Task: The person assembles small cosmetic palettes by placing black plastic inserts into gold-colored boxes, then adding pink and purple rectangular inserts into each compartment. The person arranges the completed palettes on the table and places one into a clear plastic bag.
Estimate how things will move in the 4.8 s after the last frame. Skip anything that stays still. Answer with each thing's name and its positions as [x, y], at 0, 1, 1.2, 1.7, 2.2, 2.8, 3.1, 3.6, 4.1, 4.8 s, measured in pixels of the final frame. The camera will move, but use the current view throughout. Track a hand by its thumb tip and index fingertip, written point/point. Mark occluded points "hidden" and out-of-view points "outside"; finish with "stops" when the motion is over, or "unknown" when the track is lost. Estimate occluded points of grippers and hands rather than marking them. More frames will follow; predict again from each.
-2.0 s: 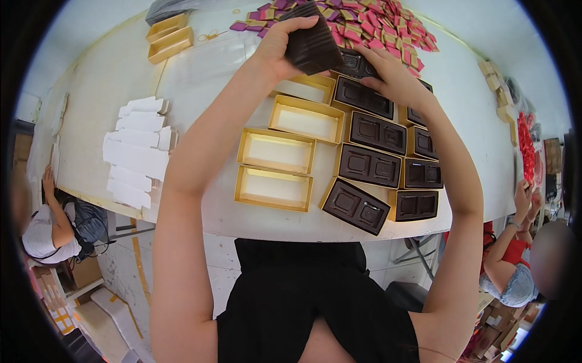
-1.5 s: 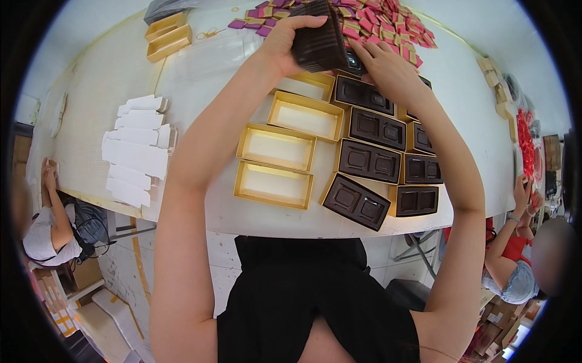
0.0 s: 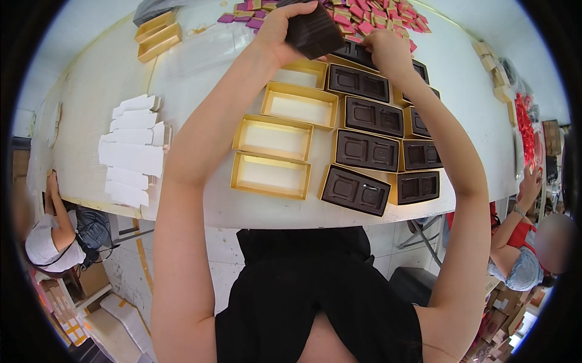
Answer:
stack of black plastic inserts: [312, 29] [265, 22] [238, 32] [225, 43] [220, 63] [231, 67] [231, 67] [217, 65] [225, 80] [231, 83]
black plastic insert: [356, 54] [347, 50] stops
black plastic insert: hidden hidden [294, 9] [261, 22] [294, 67] [290, 60] [292, 60] [274, 71] stops
black plastic insert: hidden hidden hidden hidden hidden hidden hidden [271, 49] [300, 100] [294, 91]
left hand: [310, 4]/[319, 11] [267, 9]/[270, 3] [227, 11]/[237, 3] [202, 20]/[228, 10] [206, 43]/[221, 42] [224, 46]/[233, 45] [222, 46]/[232, 42] [211, 43]/[215, 32] [227, 62]/[244, 61] [230, 60]/[244, 56]
right hand: [367, 47]/[365, 46] [300, 14]/[292, 20] outside/[296, 2] [264, 50]/[264, 7] [340, 70]/[310, 57] [321, 68]/[299, 58] [321, 72]/[303, 63] [300, 40]/[289, 42] [324, 107]/[312, 69] [318, 105]/[309, 88]

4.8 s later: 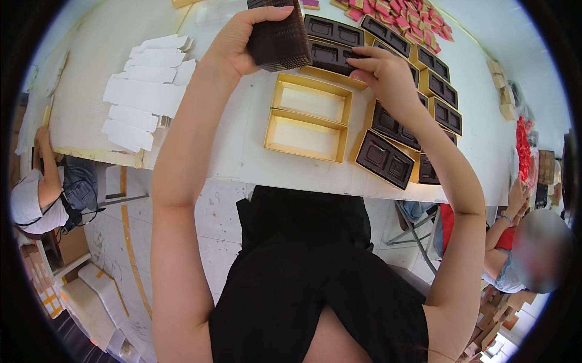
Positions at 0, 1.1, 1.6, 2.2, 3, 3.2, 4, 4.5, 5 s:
stack of black plastic inserts: [278, 35] [227, 96] [239, 90] [244, 91] [244, 80] [242, 78] [218, 128] [215, 61] [246, 1]
black plastic insert: hidden [313, 91] [319, 89] [310, 82] [312, 76] [312, 77] [318, 86] stops
black plastic insert: hidden hidden hidden hidden hidden hidden [308, 121] [301, 108] [327, 128]
left hand: [286, 12]/[295, 15] [220, 84]/[238, 71] [235, 81]/[248, 68] [238, 81]/[252, 68] [239, 66]/[250, 56] [238, 65]/[248, 54] [211, 123]/[227, 102] [230, 74]/[205, 45] outside
right hand: [355, 77]/[348, 60] [333, 82]/[331, 63] [335, 102]/[318, 79] [326, 105]/[314, 71] [355, 90]/[338, 82] [351, 97]/[334, 89] [341, 103]/[332, 95] [330, 122]/[306, 90] [357, 141]/[330, 112]

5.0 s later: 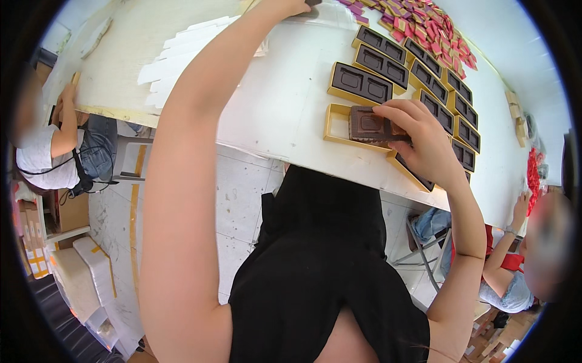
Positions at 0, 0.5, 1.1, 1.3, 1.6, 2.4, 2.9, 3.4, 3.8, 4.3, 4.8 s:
stack of black plastic inserts: [309, 7] [298, 3] outside stops
black plastic insert: [378, 125] [356, 128] [356, 125] [362, 121] [370, 130] stops
pink and gold rectangle: hidden hidden hidden hidden hidden [471, 86] [466, 97] stops
pink and gold rectangle: hidden hidden hidden hidden hidden hidden hidden hidden [465, 68] [474, 116] [472, 115]
left hand: [312, 5]/outside [326, 145]/[343, 113] [318, 136]/[333, 119] [324, 135]/[335, 122] [371, 158]/[393, 101] [401, 81]/[407, 46] [437, 109]/[454, 91] [434, 105]/[447, 85] [432, 105]/[448, 86] [440, 125]/[463, 112] [436, 125]/[455, 111]
right hand: [398, 143]/[381, 112] [366, 153]/[357, 120] [389, 151]/[373, 135] [391, 154]/[375, 138] [449, 97]/[446, 85] [470, 91]/[469, 76] [467, 95]/[462, 88] [464, 87]/[462, 77] [469, 68]/[468, 62] [467, 134]/[471, 120] [458, 74]/[461, 64]

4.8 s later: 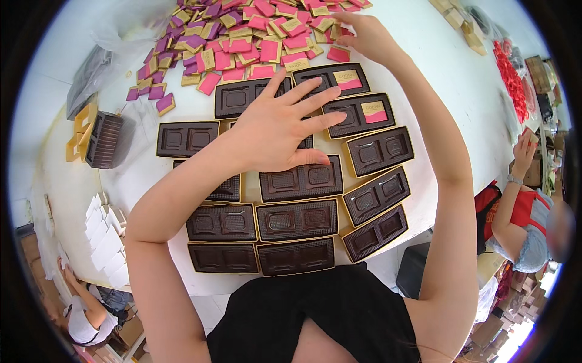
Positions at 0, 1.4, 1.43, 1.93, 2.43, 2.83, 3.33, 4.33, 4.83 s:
pink and gold rectangle: hidden [344, 33] [343, 31] [396, 181] [388, 188] stops
pink and gold rectangle: hidden hidden hidden hidden hidden [327, 22] [394, 195] hidden hidden
left hand: [320, 159]/[342, 116] [327, 209]/[355, 166] [327, 209]/[354, 166] [325, 263]/[369, 212] [331, 252]/[365, 219] [332, 246]/[364, 215] [331, 243]/[361, 221] [333, 240]/[365, 219] [203, 34]/[188, 14]
right hand: [336, 33]/[333, 15] [352, 35]/[354, 32] [350, 35]/[352, 33] [392, 200]/[398, 185] [376, 202]/[390, 189] [333, 27]/[334, 16] [406, 188]/[390, 181] [375, 249]/[380, 212] [369, 244]/[376, 211]

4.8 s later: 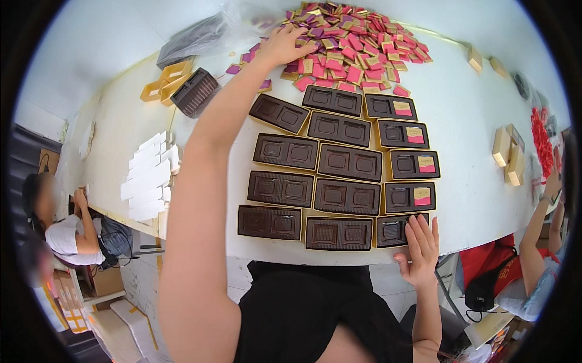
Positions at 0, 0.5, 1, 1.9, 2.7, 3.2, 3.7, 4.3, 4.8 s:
bunch of purple and gold rectangles: [296, 38] [291, 27] [375, 95] [355, 101] [368, 114] [375, 122] [377, 131] [383, 154] [380, 161]
purple and gold rectangle: hidden hidden [406, 94] [383, 109] [389, 109] stops
purple and gold rectangle: hidden hidden hidden [372, 95] [392, 135] stops
purple and gold rectangle: hidden hidden hidden hidden hidden [392, 108] [409, 166] stops
purple and gold rectangle: hidden hidden hidden hidden hidden hidden hidden [396, 143] [425, 165]
left hand: [308, 47]/[300, 27] [300, 31]/[288, 21] [391, 102]/[389, 85] [368, 92]/[373, 87] [383, 97]/[386, 105] [395, 122]/[402, 104] [393, 139]/[393, 131] [402, 155]/[427, 121] [409, 159]/[426, 117]
right hand: [394, 253]/[407, 226] [408, 251]/[416, 235] [409, 82]/[408, 71] [394, 116]/[389, 101] [395, 149]/[400, 132] [419, 122]/[411, 115] [424, 169]/[421, 160] [418, 166]/[413, 152] [429, 166]/[423, 162]

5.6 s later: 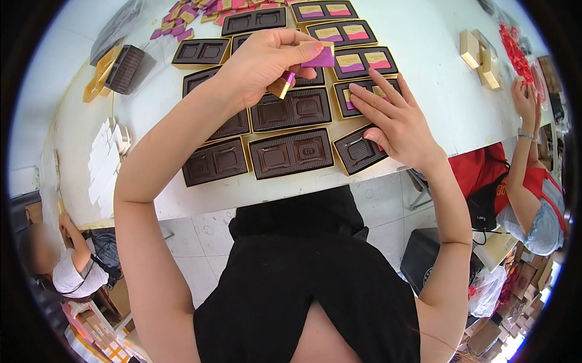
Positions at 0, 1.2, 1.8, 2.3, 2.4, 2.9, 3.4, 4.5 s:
gold box with black insert: [324, 11] hidden [330, 10] outside outside outside stops
gold box with black insert: [341, 34] [341, 34] [338, 33] [408, 6] outside outside stops
gold box with black insert: [364, 62] [364, 62] [359, 60] [423, 22] [424, 16] stops
gold box with black insert: [366, 97] [366, 97] [369, 93] [428, 45] [428, 36] [431, 30] stops
gold box with black insert: [366, 148] [366, 148] [366, 141] [434, 69] [433, 57] [441, 54] stops
pink and gold rectangle: [338, 10] hidden [336, 9] outside outside outside stops
pink and gold rectangle: [356, 32] [356, 32] [352, 31] [414, 4] outside outside stops
pink and gold rectangle: [377, 60] [377, 60] [373, 58] [433, 21] [435, 16] stops
purple and gold rectangle: [328, 35] [328, 35] [326, 36] [402, 7] [402, 4] outside stops
purple and gold rectangle: [350, 64] [350, 64] [344, 63] [387, 32] [394, 27] [420, 11] stops
purple and gold rectangle: [353, 99] [429, 29] stops
purple and gold rectangle: [318, 55] [360, 147] [359, 147] [404, 92] [411, 84] [436, 50] stops
pink and gold rectangle: hidden hidden hidden outside outside outside outside [284, 6]
left hand: [319, 46]/[324, 52] [317, 172]/[320, 152] [323, 35]/[333, 12] [403, 9]/[397, 3] outside outside [257, 39]/[257, 29] [247, 13]/[249, 17]
right hand: [363, 128]/[355, 96] [356, 174]/[355, 140] [331, 114]/[330, 75] [421, 46]/[411, 26] [419, 34]/[410, 15] [342, 7]/outside [292, 3]/outside outside

